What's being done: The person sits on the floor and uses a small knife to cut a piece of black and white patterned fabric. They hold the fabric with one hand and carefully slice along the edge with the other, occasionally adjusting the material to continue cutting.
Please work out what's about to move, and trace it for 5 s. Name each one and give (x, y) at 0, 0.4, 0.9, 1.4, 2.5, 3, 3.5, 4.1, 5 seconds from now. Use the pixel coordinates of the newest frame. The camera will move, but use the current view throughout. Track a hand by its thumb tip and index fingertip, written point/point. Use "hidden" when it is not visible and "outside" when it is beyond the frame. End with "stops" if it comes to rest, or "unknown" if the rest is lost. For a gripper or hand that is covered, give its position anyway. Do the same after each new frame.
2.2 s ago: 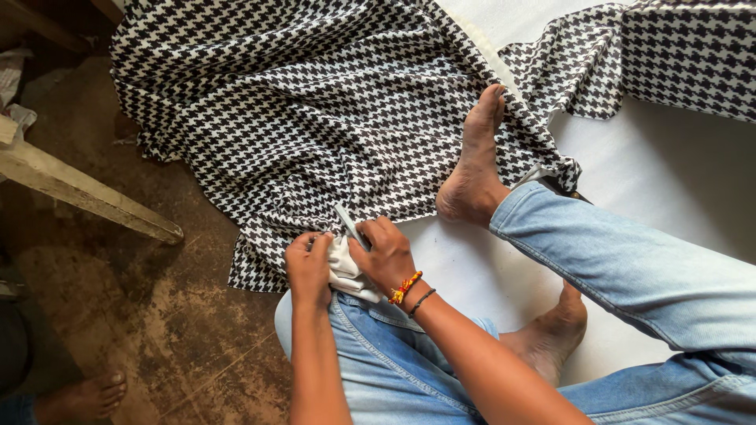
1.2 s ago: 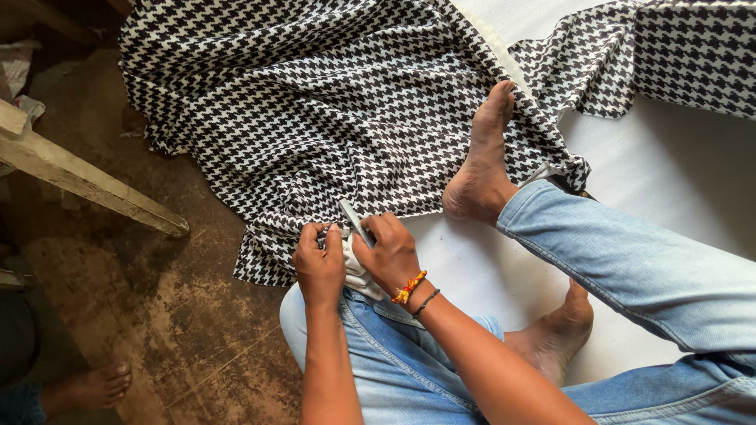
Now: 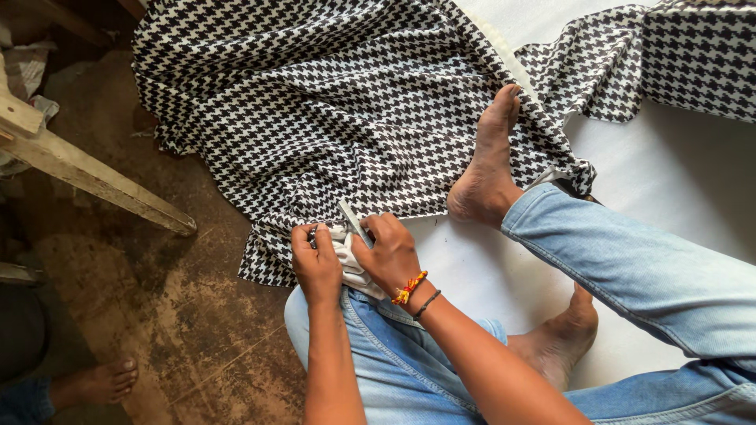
small silver knife: (356, 223) (350, 215) (348, 222) (347, 222) (338, 222) (334, 214) (441, 195) (460, 191) (388, 221)
black and white houndstooth fabric: (343, 111) (341, 111) (340, 113) (340, 113) (342, 113) (342, 112) (332, 109) (332, 92) (342, 101)
left hand: (321, 226)/(322, 231) (309, 226)/(311, 228) (310, 228)/(312, 230) (297, 231)/(301, 232) (282, 237)/(289, 238) (272, 241)/(276, 241) (304, 216)/(302, 215) (383, 216)/(379, 212) (368, 234)/(360, 228)
right hand: (354, 234)/(363, 227) (349, 226)/(357, 219) (345, 232)/(356, 227) (343, 233)/(354, 227) (337, 235)/(347, 228) (336, 222)/(344, 215) (415, 199)/(430, 198) (442, 193)/(449, 195) (383, 231)/(390, 217)

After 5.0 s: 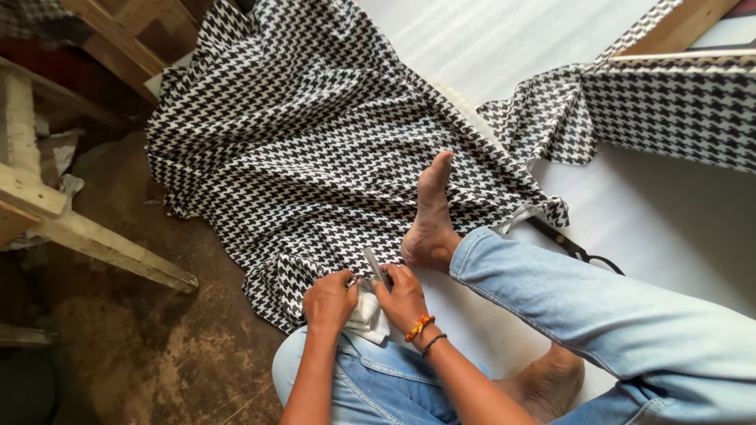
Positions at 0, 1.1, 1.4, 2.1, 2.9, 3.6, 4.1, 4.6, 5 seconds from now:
small silver knife: (377, 269) (367, 276) (366, 269) (360, 276) (384, 254) (358, 282) (356, 283) stops
black and white houndstooth fabric: (328, 162) (322, 163) (322, 161) (309, 151) (321, 162) stops
left hand: (359, 282)/(353, 276) (358, 282)/(355, 280) (346, 278)/(347, 285) (378, 272)/(365, 262) (332, 280)/(339, 264) (349, 284)/(346, 284) (349, 283)/(346, 286) (340, 283)/(337, 286) (341, 283)/(340, 287)
right hand: (372, 279)/(379, 265) (367, 289)/(369, 275) (367, 282)/(370, 267) (392, 260)/(406, 216) (375, 262)/(380, 249) (358, 292)/(361, 277) (355, 292)/(357, 276) stops

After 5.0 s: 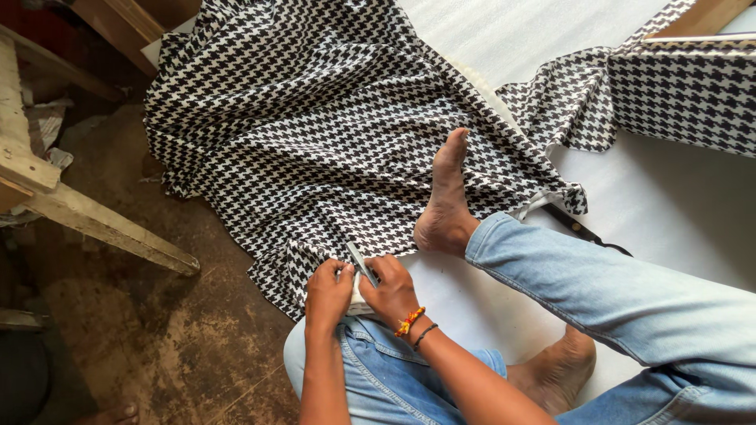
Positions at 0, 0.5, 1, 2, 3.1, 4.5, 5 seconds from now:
small silver knife: (361, 263) (360, 263) (358, 267) (374, 267) (350, 270) (340, 265) (337, 263)
black and white houndstooth fabric: (331, 139) (330, 139) (316, 139) (305, 138) (334, 139) stops
left hand: (348, 266)/(345, 270) (341, 263)/(340, 268) (338, 261)/(336, 261) (350, 271)/(348, 259) (340, 271)/(336, 271) (322, 268)/(322, 274) (309, 268)/(313, 271)
right hand: (361, 273)/(363, 260) (359, 275)/(364, 262) (352, 275)/(361, 258) (362, 266)/(377, 246) (347, 278)/(349, 264) (333, 270)/(339, 257) (329, 271)/(337, 257)

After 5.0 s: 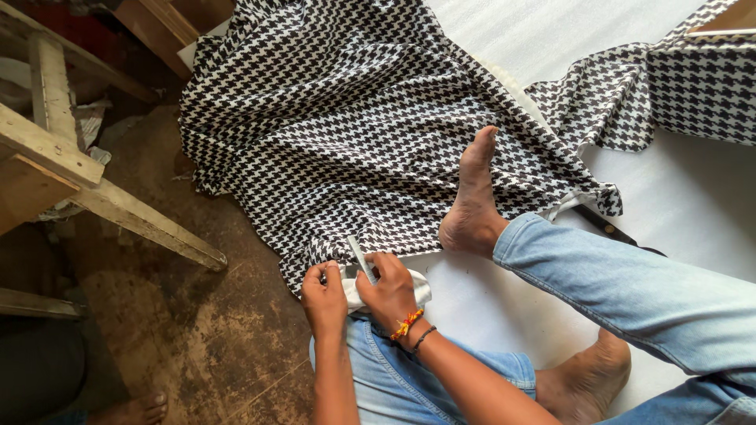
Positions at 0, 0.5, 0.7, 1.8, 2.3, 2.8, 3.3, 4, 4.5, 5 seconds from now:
small silver knife: (361, 260) (358, 254) (358, 258) (351, 257) (348, 258) (489, 122) (552, 160) outside (511, 159) (442, 258)
black and white houndstooth fabric: (360, 137) (360, 135) (361, 137) (360, 135) (360, 136) (348, 138) (346, 137) (382, 116) (379, 121) (391, 115)
left hand: (332, 264)/(336, 267) (326, 263)/(331, 265) (327, 263)/(333, 267) (312, 268)/(317, 267) (316, 267)/(320, 266) (330, 257)/(330, 256) (355, 243)/(354, 245) (408, 263)/(401, 264) (425, 263)/(423, 250) (415, 259)/(411, 261)
right hand: (354, 267)/(362, 254) (350, 262)/(358, 251) (351, 265)/(359, 253) (346, 266)/(353, 252) (343, 265)/(351, 253) (472, 129)/(475, 123) (555, 176)/(567, 167) outside (482, 180)/(493, 174) (435, 267)/(443, 257)

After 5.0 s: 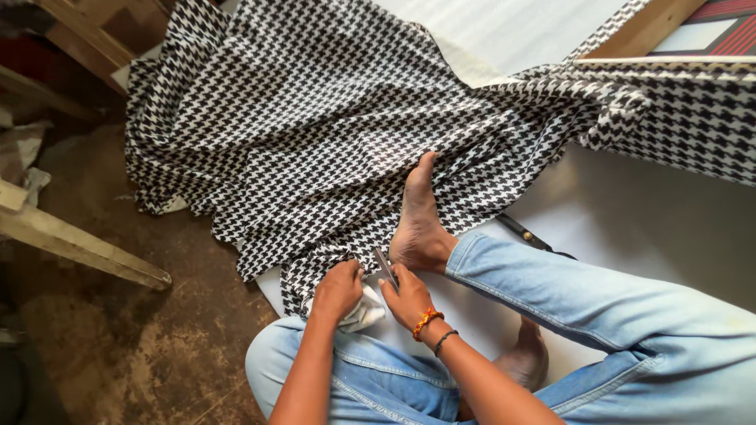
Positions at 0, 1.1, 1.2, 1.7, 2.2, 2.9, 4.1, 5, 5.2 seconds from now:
small silver knife: (386, 268) (373, 266) (373, 267) (378, 269) (372, 270) (371, 268) (370, 273) stops
right hand: (379, 277)/(388, 267) (375, 275)/(376, 259) (375, 275)/(376, 259) (379, 283)/(381, 265) (374, 284)/(377, 270) (370, 280)/(375, 265) (370, 284)/(374, 268) stops

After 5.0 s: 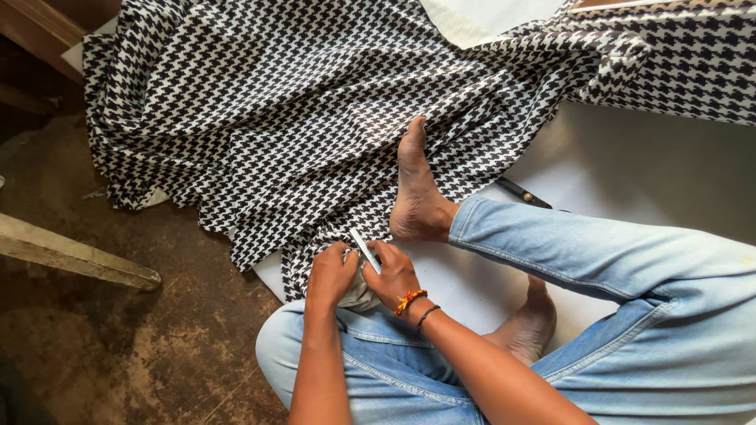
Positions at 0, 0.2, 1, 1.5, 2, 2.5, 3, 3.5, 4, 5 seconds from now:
left hand: (354, 251)/(348, 253) (353, 252)/(348, 254) (345, 250)/(341, 252) (334, 250)/(335, 255) (334, 251)/(337, 256) (344, 252)/(339, 253) (349, 249)/(341, 247) (342, 258)/(339, 254) (343, 260)/(338, 258) (334, 261)/(330, 259)
right hand: (366, 262)/(369, 246) (365, 260)/(367, 246) (360, 261)/(364, 246) (363, 261)/(367, 245) (354, 259)/(359, 245) (369, 252)/(374, 237) (364, 257)/(371, 239) (362, 265)/(368, 245) (359, 268)/(359, 252) (354, 268)/(354, 250)

